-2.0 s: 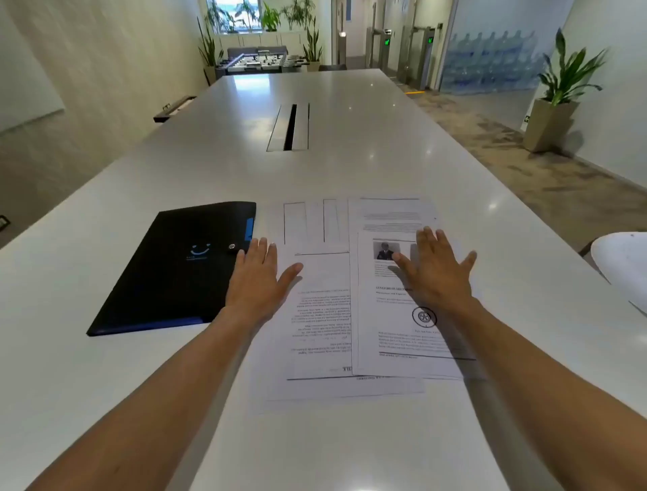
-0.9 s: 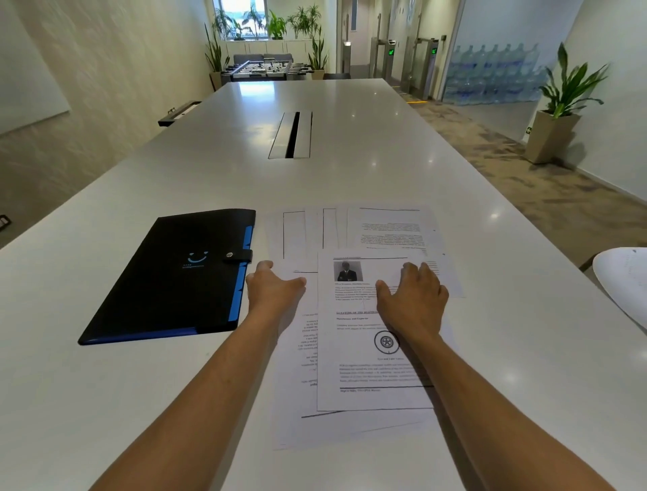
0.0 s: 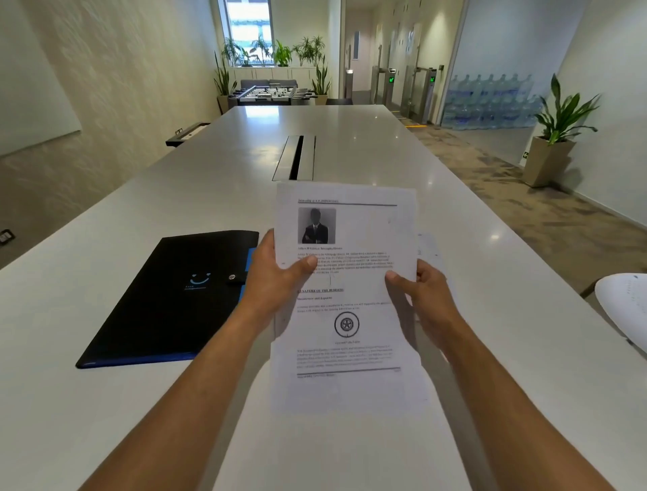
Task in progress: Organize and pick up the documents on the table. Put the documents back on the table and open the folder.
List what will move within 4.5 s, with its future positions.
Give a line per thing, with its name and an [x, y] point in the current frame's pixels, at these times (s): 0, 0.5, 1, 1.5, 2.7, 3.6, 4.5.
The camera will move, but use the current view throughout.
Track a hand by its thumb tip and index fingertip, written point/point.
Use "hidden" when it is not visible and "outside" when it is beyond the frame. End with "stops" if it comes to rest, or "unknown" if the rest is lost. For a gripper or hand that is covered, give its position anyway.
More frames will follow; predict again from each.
stack of printed documents: [346, 294] [356, 243] [385, 251] [377, 280] [337, 294] [340, 237] [337, 230]
left hand: [319, 256]/[300, 235] [318, 230]/[291, 208] [301, 247]/[284, 240] [300, 267]/[278, 259] [305, 274]/[298, 275] [310, 225]/[302, 201] [307, 194]/[283, 176]
right hand: [387, 272]/[386, 260] [392, 255]/[410, 232] [421, 256]/[433, 240] [432, 287]/[439, 271] [379, 284]/[383, 269] [387, 237]/[389, 219] [378, 223]/[388, 194]

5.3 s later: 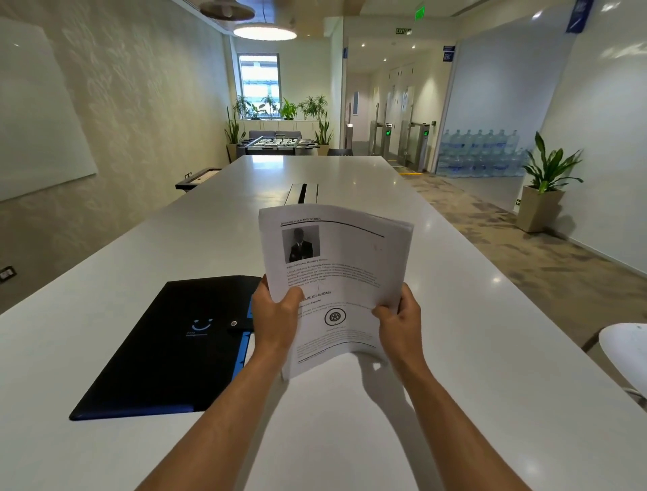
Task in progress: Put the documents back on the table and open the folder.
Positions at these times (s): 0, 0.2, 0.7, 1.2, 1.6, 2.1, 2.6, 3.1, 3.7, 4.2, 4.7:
stack of printed documents: [336, 285] [336, 284] [339, 285] [336, 265] [353, 291] [348, 300] [341, 297] [340, 298] [341, 295] [354, 278] [326, 277]
left hand: [300, 288]/[296, 279] [298, 285]/[294, 278] [310, 292]/[304, 286] [318, 283]/[305, 273] [279, 278]/[232, 277] [285, 281]/[275, 265] [283, 281]/[252, 233] [274, 274]/[256, 244] [272, 282]/[262, 268] [279, 285]/[278, 275] [298, 279]/[287, 273]
right hand: [376, 312]/[375, 288] [379, 307]/[377, 282] [376, 322]/[376, 293] [371, 324]/[384, 304] [401, 319]/[405, 298] [404, 304]/[406, 282] [402, 295]/[436, 245] [408, 287]/[426, 247] [409, 304]/[404, 285] [404, 311]/[410, 293] [365, 325]/[375, 302]

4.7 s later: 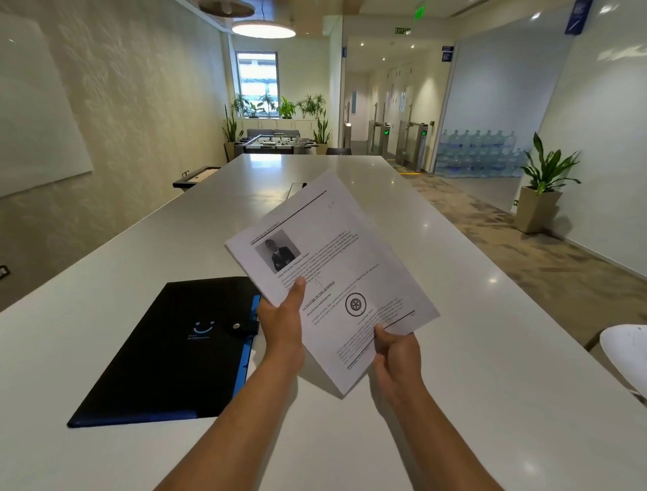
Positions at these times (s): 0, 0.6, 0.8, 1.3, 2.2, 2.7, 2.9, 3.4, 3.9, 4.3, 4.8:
stack of printed documents: [334, 279] [344, 261] [355, 286] [350, 287] [337, 351] [335, 360] stops
left hand: [304, 281]/[292, 275] [310, 253]/[306, 247] [320, 276]/[316, 269] [314, 299]/[305, 287] [300, 336]/[293, 305] [285, 332]/[281, 318] [254, 325]/[253, 315] [223, 339]/[219, 323] [219, 338]/[219, 322] [227, 335]/[219, 321] [249, 343]/[238, 318]
right hand: [372, 329]/[382, 305] [395, 285]/[409, 262] [391, 294]/[394, 273] [381, 318]/[386, 295] [379, 357]/[380, 330] [382, 350]/[391, 341] [363, 333]/[368, 318] [247, 336]/[249, 330] [225, 330]/[242, 324] [232, 325]/[237, 316] [259, 325]/[264, 308]

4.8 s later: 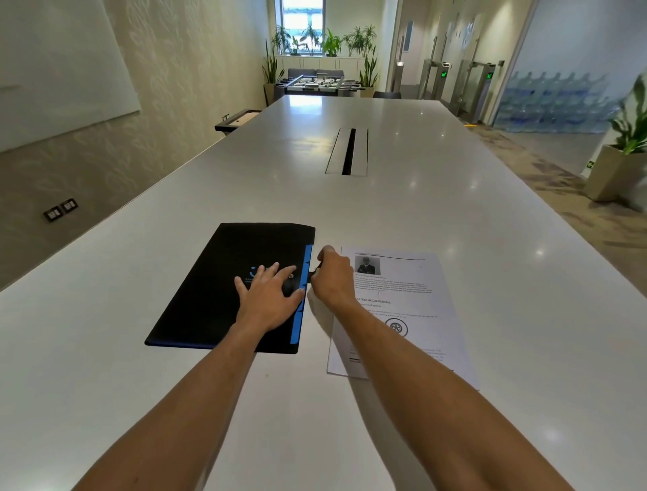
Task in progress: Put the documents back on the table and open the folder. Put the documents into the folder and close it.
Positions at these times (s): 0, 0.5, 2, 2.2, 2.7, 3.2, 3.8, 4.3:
stack of printed documents: [396, 311] [396, 311] [396, 311] [396, 311] [398, 313] [394, 313] [397, 313] [410, 303]
black and blue smiley folder: [243, 285] [241, 276] [269, 290] stops
left hand: [304, 288]/[292, 263] [279, 260]/[283, 241] [331, 287]/[310, 290] [346, 306]/[317, 292] [343, 308]/[317, 289] [344, 308]/[316, 291] [344, 307]/[316, 291] [344, 302]/[313, 290]
right hand: [314, 272]/[319, 256] [327, 265]/[325, 253] [404, 264]/[423, 255] [438, 289]/[463, 285] [439, 288]/[456, 300] [425, 288]/[452, 282] [433, 300]/[436, 296] [445, 308]/[442, 287]

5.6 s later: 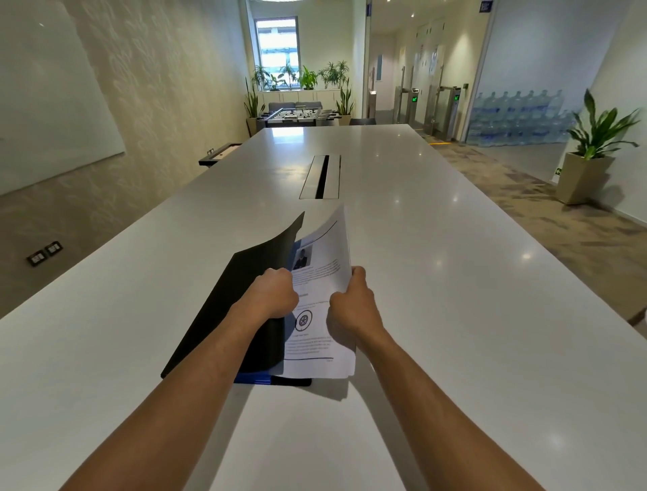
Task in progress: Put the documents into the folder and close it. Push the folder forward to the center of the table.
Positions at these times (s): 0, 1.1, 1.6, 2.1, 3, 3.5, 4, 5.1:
stack of printed documents: [319, 302] [324, 322] hidden hidden hidden hidden hidden hidden
black and blue smiley folder: [249, 313] [286, 321] [286, 322] [285, 324] [286, 324] [286, 323] [285, 323] [317, 285]
left hand: [295, 292]/[294, 293] [324, 294]/[327, 284] [339, 311]/[339, 281] [351, 318]/[332, 323] [333, 317]/[337, 307] [334, 317]/[337, 309] [304, 313]/[302, 298] [278, 281]/[262, 278]
right hand: [330, 297]/[340, 274] [322, 308]/[328, 294] [346, 308]/[347, 295] [351, 302]/[357, 290] [335, 315]/[339, 309] [334, 315]/[338, 311] [339, 320]/[353, 308] [348, 294]/[367, 265]

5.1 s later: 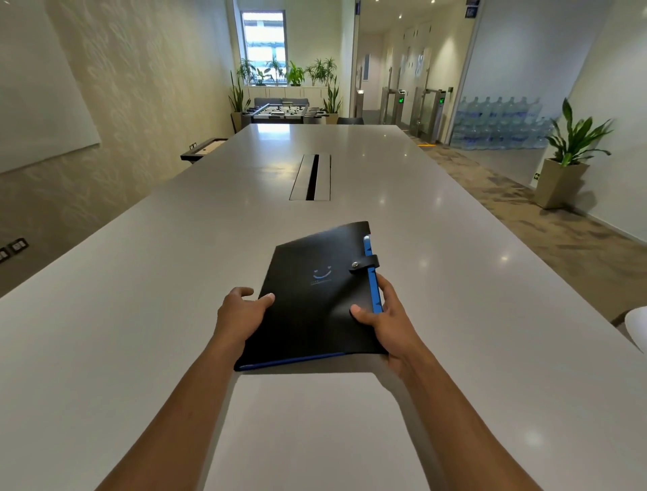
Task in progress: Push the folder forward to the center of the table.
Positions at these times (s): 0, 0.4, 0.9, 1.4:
black and blue smiley folder: [313, 298] [309, 254] [283, 231] [278, 229]
left hand: [271, 293]/[253, 288] [274, 265]/[257, 262] [251, 236]/[238, 232] [249, 233]/[239, 232]
right hand: [348, 308]/[367, 276] [341, 262]/[357, 238] [307, 242]/[320, 234] [307, 236]/[314, 235]

